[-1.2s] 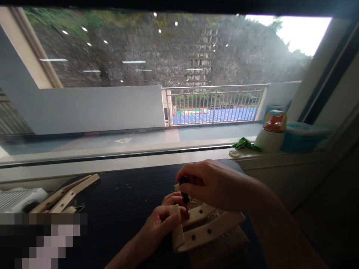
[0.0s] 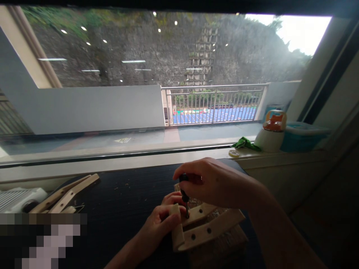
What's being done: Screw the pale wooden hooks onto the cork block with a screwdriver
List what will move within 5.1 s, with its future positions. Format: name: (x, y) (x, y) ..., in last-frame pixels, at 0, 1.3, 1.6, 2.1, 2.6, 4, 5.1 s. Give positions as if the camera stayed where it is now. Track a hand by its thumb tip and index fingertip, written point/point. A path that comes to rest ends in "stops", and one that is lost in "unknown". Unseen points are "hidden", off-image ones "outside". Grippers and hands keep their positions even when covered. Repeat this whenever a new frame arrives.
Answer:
right hand: (184, 186)/(177, 185) (186, 190)/(182, 193) (184, 182)/(188, 186) (191, 185)/(189, 187) (189, 184)/(185, 186) (190, 182)/(182, 183) (188, 180)/(187, 185)

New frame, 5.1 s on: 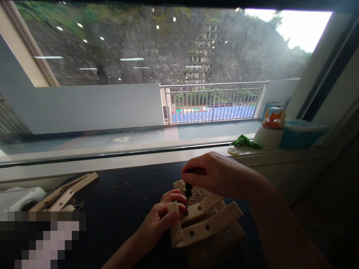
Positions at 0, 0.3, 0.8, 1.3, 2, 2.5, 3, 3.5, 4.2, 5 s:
black-handled screwdriver: (188, 189) (185, 191) (186, 191) (186, 189) (187, 189) (187, 190) (186, 188) (187, 190) (184, 193) (175, 199)
small dark screw: (186, 214) (186, 213) (186, 214) (186, 214) (186, 213) (186, 213) (186, 213) (186, 214) (183, 220) (178, 229)
left hand: (180, 211)/(188, 215) (180, 211)/(187, 215) (180, 212)/(188, 215) (179, 211)/(188, 215) (180, 211)/(188, 214) (180, 211)/(187, 215) (180, 211)/(188, 213) (180, 211)/(188, 214) (181, 220)/(186, 210) (181, 241)/(179, 213)
right hand: (187, 177)/(185, 182) (184, 182)/(180, 185) (184, 183)/(180, 183) (184, 178)/(187, 182) (185, 178)/(186, 182) (185, 182)/(185, 184) (187, 177)/(187, 182) (184, 180)/(187, 184) (183, 191)/(176, 174) (166, 195)/(169, 185)

